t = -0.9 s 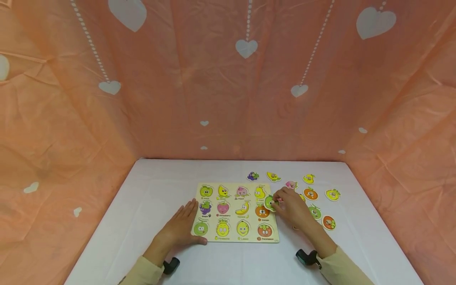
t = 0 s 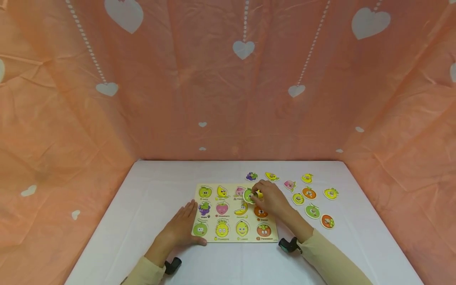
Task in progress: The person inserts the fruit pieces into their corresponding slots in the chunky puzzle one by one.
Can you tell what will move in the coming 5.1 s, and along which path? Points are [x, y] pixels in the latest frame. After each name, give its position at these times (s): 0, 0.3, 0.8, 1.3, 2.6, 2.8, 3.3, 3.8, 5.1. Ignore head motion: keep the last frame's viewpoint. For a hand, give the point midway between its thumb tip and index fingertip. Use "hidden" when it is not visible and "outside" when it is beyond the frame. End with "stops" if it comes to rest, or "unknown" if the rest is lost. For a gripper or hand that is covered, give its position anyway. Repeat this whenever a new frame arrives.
green apple puzzle piece: [249, 196] [242, 194] [234, 191] [224, 188] [207, 188] stops
right hand: [248, 197] [242, 195] [233, 191] [223, 188] [206, 188] [205, 189] stops

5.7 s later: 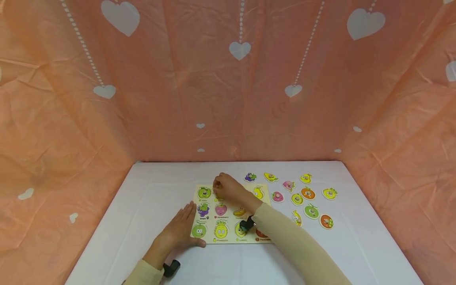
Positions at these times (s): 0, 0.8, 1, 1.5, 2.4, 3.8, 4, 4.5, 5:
right hand: [211, 190] [224, 182] [229, 180] [241, 177] [259, 174] [266, 177] stops

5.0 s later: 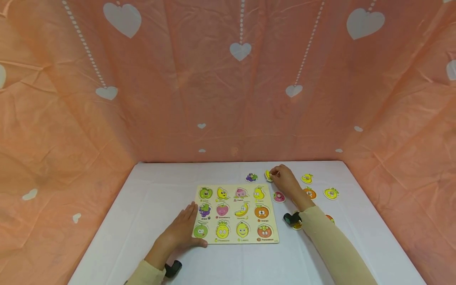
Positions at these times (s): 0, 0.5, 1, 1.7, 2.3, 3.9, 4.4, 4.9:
yellow mango puzzle piece: [270, 176] [265, 176] [259, 177] [249, 181] [238, 184] [223, 191] stops
right hand: [267, 175] [263, 176] [255, 177] [245, 182] [234, 185] [219, 193] stops

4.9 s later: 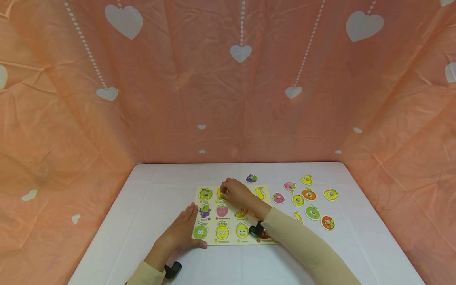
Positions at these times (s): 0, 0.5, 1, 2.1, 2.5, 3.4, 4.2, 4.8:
right hand: [218, 195] [218, 195] [219, 195] [233, 188] [240, 186] [259, 183] [275, 181] [285, 181]

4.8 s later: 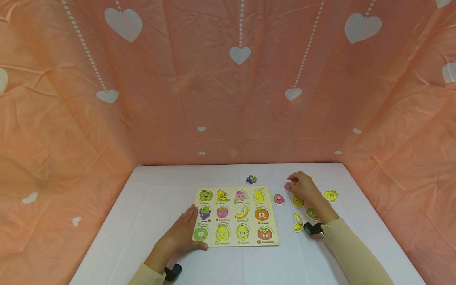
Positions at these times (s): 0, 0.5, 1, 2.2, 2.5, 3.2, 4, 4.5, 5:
pink peach puzzle piece: [289, 187] [290, 187] [289, 186] [287, 187] [284, 186] [277, 186] [269, 186] [263, 187] [256, 190]
right hand: [285, 183] [287, 185] [286, 187] [284, 185] [282, 184] [275, 186] [265, 187] [260, 188] [253, 190]

